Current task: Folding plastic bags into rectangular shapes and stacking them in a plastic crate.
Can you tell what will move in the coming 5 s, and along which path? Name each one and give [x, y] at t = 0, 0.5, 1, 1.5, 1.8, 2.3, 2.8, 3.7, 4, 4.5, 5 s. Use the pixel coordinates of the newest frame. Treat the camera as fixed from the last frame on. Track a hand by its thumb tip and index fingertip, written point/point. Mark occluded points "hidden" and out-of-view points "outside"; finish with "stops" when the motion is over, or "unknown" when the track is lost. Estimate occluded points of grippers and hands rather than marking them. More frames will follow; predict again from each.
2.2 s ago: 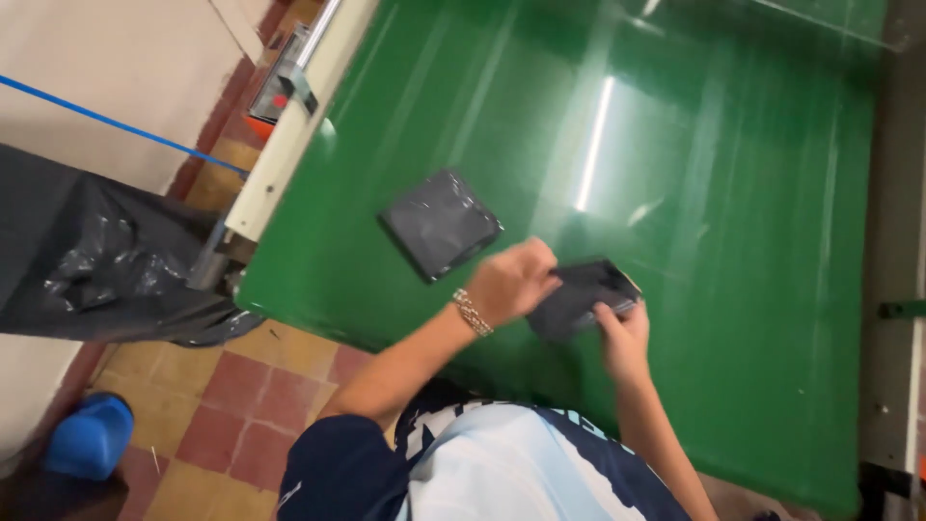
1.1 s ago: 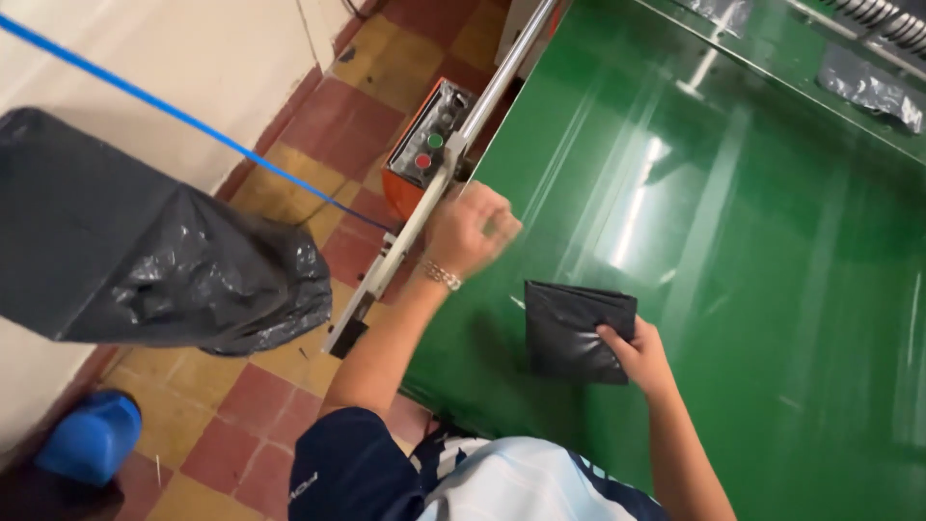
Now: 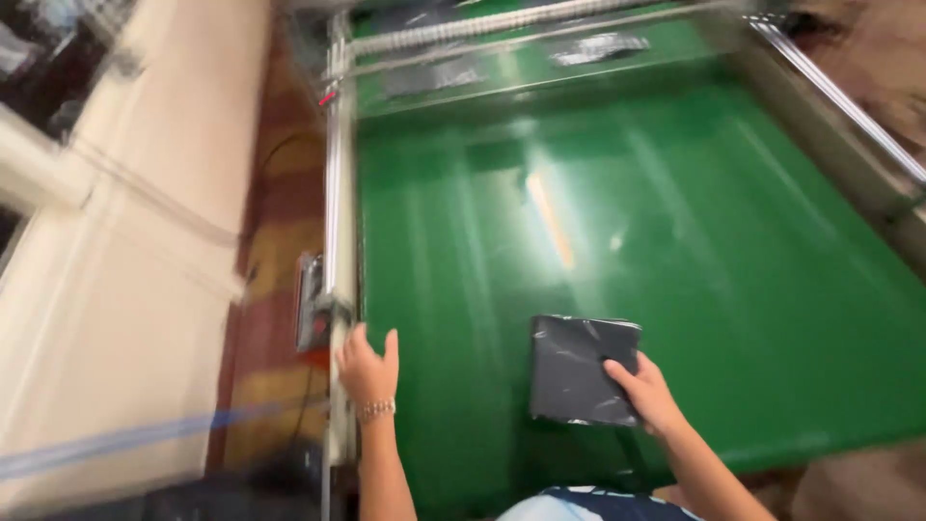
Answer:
folded black plastic bag: [584, 370] [614, 376] [585, 371] [612, 398] [658, 424] outside outside outside outside outside outside
folded black plastic bag: [584, 370] [616, 375] [585, 371] [613, 398] [667, 423] outside outside hidden hidden hidden hidden
left hand: [388, 332]/[358, 325] [352, 314]/[319, 307] [355, 316]/[328, 313] [484, 361]/[484, 349] [610, 422]/[609, 412] outside outside outside outside outside [630, 481]/[612, 441]
right hand: [608, 364]/[607, 355] [637, 372]/[639, 367] [609, 368]/[610, 361] [636, 394]/[639, 385] [699, 430]/[697, 416] outside outside outside outside outside [696, 459]/[713, 406]

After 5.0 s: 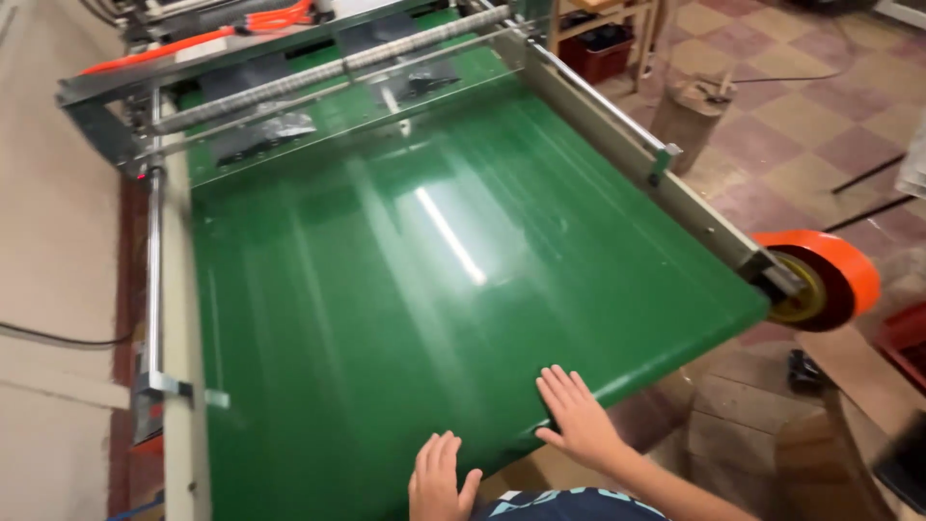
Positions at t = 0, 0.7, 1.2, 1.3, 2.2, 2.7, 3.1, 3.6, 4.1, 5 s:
black plastic bag: [409, 75] [409, 75] [409, 75] [409, 75] [409, 75] [409, 75] [409, 75] [544, 280] [549, 284] [550, 285]
left hand: [479, 471]/[458, 438] [380, 453]/[324, 439] [352, 481]/[299, 475] [352, 482]/[301, 477] [451, 404]/[434, 382] [502, 373]/[494, 356] [571, 322]/[548, 297] [603, 343]/[593, 332] [587, 348]/[584, 326] [644, 380]/[637, 333]
right hand: [534, 431]/[536, 377] [522, 411]/[521, 366] [530, 403]/[531, 367] [530, 403]/[531, 368] [588, 419]/[587, 417] [622, 434]/[618, 435] [643, 412]/[643, 405] [639, 331]/[647, 322] [603, 313]/[614, 290] [702, 339]/[711, 352]

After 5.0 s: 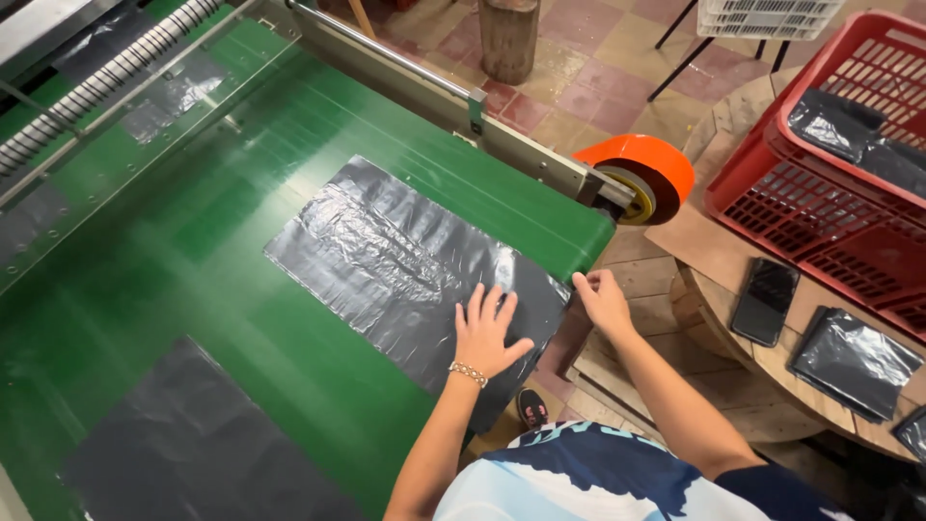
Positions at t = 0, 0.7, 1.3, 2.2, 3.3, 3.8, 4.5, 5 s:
black plastic bag: [417, 282] [410, 278] [404, 288] [406, 279] [412, 301] [420, 298] [456, 308] [462, 281]
left hand: [532, 343]/[512, 299] [507, 391]/[488, 363] [472, 409]/[471, 398] [322, 294]/[309, 291] [353, 353]/[337, 350] [432, 326]/[383, 307] [433, 313]/[442, 325] [426, 293]/[418, 303]
right hand: [572, 274]/[586, 279] [540, 282]/[550, 263] [557, 286]/[544, 281] [398, 214]/[398, 189] [474, 281]/[464, 275] [426, 298]/[413, 258] [481, 347]/[467, 348] [496, 284]/[491, 289]

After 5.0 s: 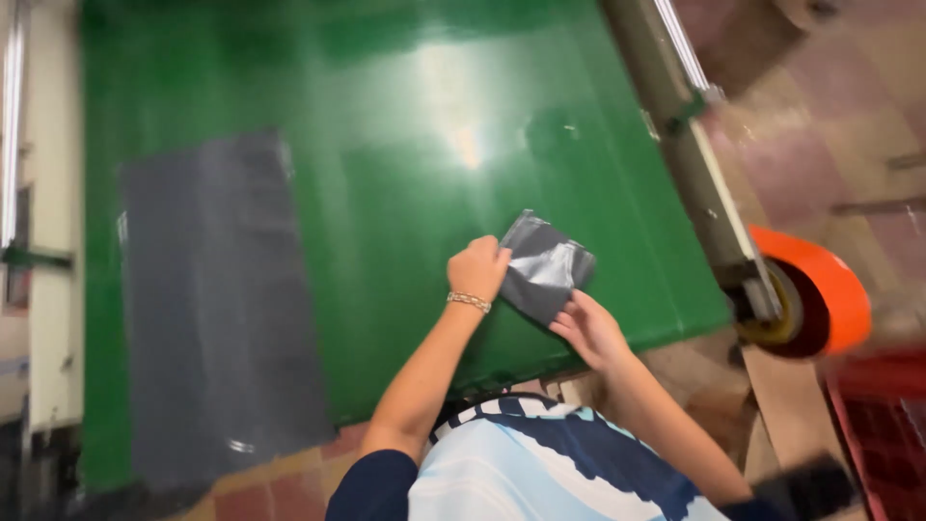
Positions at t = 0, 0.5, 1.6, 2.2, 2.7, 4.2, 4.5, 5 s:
black plastic bag: [224, 308] [237, 284] [292, 226] [308, 230] [283, 256] [288, 307] [301, 289] [284, 284]
left hand: [505, 252]/[491, 255] [288, 387]/[276, 387] [119, 219]/[106, 205] [162, 196]/[139, 183] [72, 227]/[152, 226] [216, 364]/[215, 368] [210, 284]/[226, 301] [219, 286]/[208, 283]
right hand: [573, 294]/[563, 292] [406, 408]/[381, 388] [263, 172]/[265, 163] [280, 155]/[290, 138] [251, 241]/[231, 235] [219, 384]/[210, 375] [277, 305]/[274, 299] [262, 307]/[268, 300]

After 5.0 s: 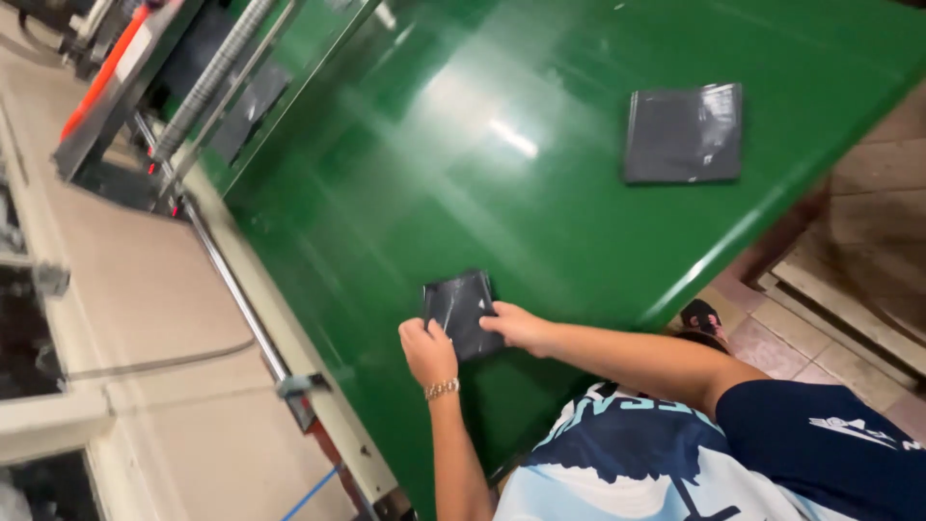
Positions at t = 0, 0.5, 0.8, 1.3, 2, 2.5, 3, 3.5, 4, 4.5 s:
black plastic bag: [683, 135] [683, 135] [669, 125] [653, 157] [895, 308] outside outside outside outside hidden
black plastic bag: [463, 316] [619, 183] [672, 134] [652, 158] [897, 308] outside outside outside outside outside
left hand: [431, 322]/[423, 324] [573, 189]/[560, 189] [628, 129]/[613, 136] [615, 147]/[594, 145] [911, 288]/[916, 278] outside outside outside outside outside
right hand: [472, 319]/[472, 314] [663, 174]/[681, 112] [712, 116]/[736, 61] [702, 140]/[721, 82] outside outside outside outside outside outside

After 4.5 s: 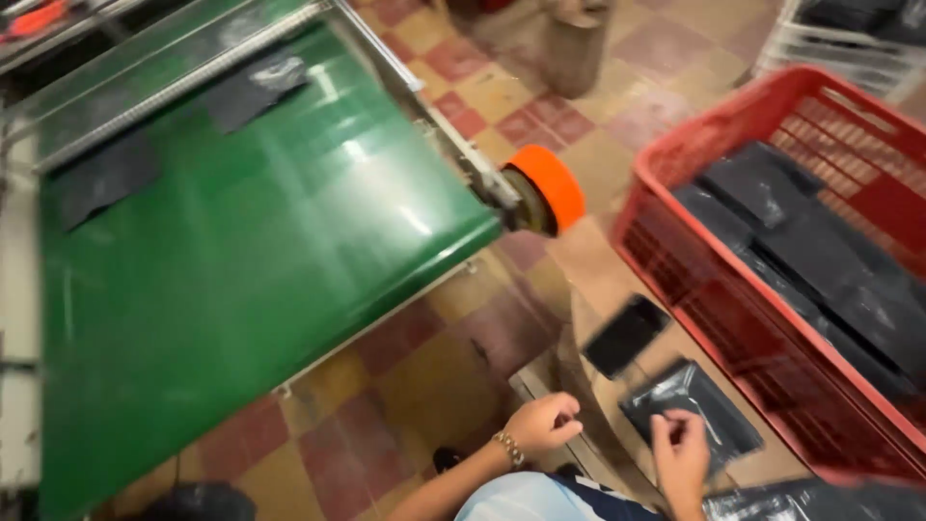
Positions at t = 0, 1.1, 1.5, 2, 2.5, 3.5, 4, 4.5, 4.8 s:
black plastic bag: [253, 84] [253, 84] [248, 205] [227, 191] [203, 167] [269, 185] [237, 188] [253, 199] [253, 202]
left hand: [578, 426]/[577, 413] [328, 371]/[305, 332] [335, 339]/[312, 309] [316, 317]/[301, 314] [229, 257]/[225, 257] [312, 211]/[314, 208] [237, 238]/[265, 233] [333, 237]/[317, 216] [309, 274]/[286, 245]
right hand: [657, 420]/[667, 416] [394, 284]/[410, 275] [393, 244]/[422, 228] [358, 218]/[374, 185] [382, 180]/[372, 213] [340, 168]/[341, 161] [374, 220]/[362, 217] [300, 238]/[302, 209] [349, 220]/[355, 184]

